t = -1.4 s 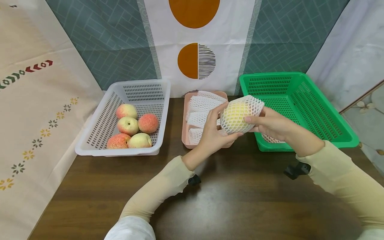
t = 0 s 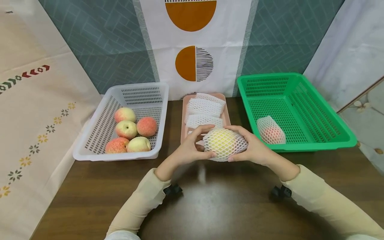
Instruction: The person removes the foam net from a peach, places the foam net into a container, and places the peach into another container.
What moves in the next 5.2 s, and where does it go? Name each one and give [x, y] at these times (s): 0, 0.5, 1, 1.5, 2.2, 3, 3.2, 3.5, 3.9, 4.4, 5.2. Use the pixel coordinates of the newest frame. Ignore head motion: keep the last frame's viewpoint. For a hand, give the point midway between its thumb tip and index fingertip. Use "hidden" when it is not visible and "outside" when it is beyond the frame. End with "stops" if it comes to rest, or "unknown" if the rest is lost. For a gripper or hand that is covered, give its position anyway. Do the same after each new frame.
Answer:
yellow peach: [222, 143] [219, 140] [218, 140] [215, 142] [212, 141] [209, 145] [207, 144] [201, 142] [187, 133] [169, 114] [140, 81]
white foam net: [225, 144] [222, 142] [220, 141] [220, 142] [220, 142] [218, 145] [217, 145] [217, 143] [215, 133] [209, 114] [203, 98]
left hand: [213, 140] [203, 135] [201, 141] [205, 141] [209, 140] [205, 145] [203, 144] [198, 141] [186, 131] [166, 109] [137, 75]
right hand: [224, 142] [222, 139] [222, 140] [221, 140] [223, 141] [225, 146] [226, 146] [228, 143] [227, 132] [224, 114] [215, 98]

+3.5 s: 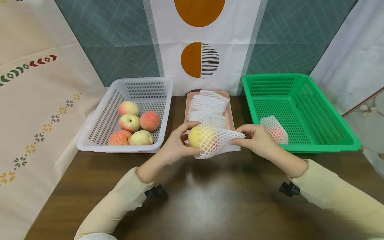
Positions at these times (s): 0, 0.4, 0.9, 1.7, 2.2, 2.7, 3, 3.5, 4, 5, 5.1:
yellow peach: [203, 138] [190, 129] [172, 109] [145, 74] [145, 83] [142, 90] [144, 95] [148, 100] [149, 104] [149, 107] [149, 107]
white foam net: [218, 141] [215, 131] [214, 117] [211, 96] [206, 98] [206, 100] [206, 102] [207, 106] [206, 106] [214, 104] [214, 104]
left hand: [200, 137] [189, 126] [169, 104] [142, 69] [142, 77] [140, 87] [141, 93] [143, 97] [143, 100] [140, 92] [141, 90]
right hand: [229, 141] [230, 129] [228, 112] [219, 95] [216, 99] [216, 101] [214, 108] [213, 111] [212, 111] [212, 100] [213, 99]

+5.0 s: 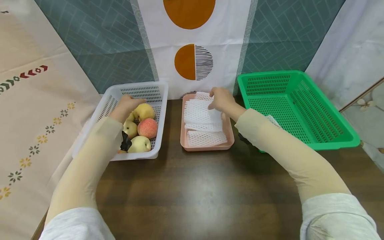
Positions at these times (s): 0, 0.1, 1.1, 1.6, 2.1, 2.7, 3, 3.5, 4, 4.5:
white foam net: [273, 121] [273, 121] [273, 121] [273, 121] [273, 121] [273, 121] [273, 131] [273, 130] [274, 130] [275, 127]
left hand: [135, 98] [135, 96] [172, 84] [202, 93] [223, 105] [249, 125] [252, 128] stops
right hand: [208, 102] [208, 101] [243, 85] [260, 92] [272, 106] [271, 121] [270, 124] [267, 131] [267, 131] [271, 126]

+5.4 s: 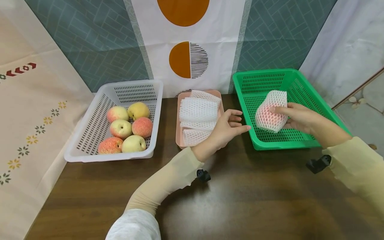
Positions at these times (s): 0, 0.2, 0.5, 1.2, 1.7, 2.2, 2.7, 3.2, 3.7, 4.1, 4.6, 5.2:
pink and cream peach: [270, 115] [268, 112] [261, 112] [246, 113] [236, 117] [224, 129] [218, 140] [219, 142] [220, 135] [221, 132] [219, 133] [216, 134]
white foam net: [272, 111] [270, 109] [264, 109] [249, 110] [239, 115] [227, 128] [220, 140] [220, 142] [223, 136] [225, 133] [224, 135] [224, 136]
left hand: [245, 120] [247, 119] [250, 118] [241, 116] [227, 118] [213, 128] [208, 136] [208, 137] [202, 130] [205, 129] [208, 134] [208, 134]
right hand: [272, 107] [270, 106] [265, 104] [248, 106] [245, 114] [237, 121] [222, 140] [221, 142] [224, 136] [225, 134] [226, 137] [226, 140]

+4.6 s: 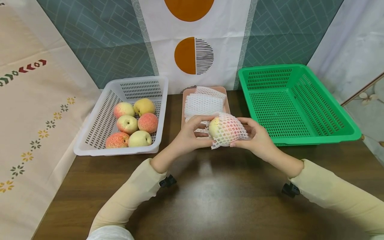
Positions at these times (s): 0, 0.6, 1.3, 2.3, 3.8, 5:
pink and cream peach: [224, 129] [221, 129] [218, 129] [204, 126] [142, 111] [125, 120]
white foam net: [229, 130] [229, 131] [228, 133] [225, 130] [216, 82] [207, 86]
left hand: [213, 130] [212, 129] [211, 130] [201, 128] [138, 112] [120, 116]
right hand: [231, 132] [231, 136] [231, 135] [235, 133] [224, 80] [213, 78]

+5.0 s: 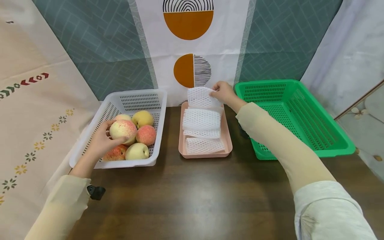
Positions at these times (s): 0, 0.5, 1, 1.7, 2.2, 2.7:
white foam net: [205, 99] [203, 107] [203, 110] [205, 104] stops
right hand: [210, 92] [209, 104] [208, 112] [209, 101] [207, 97] unknown

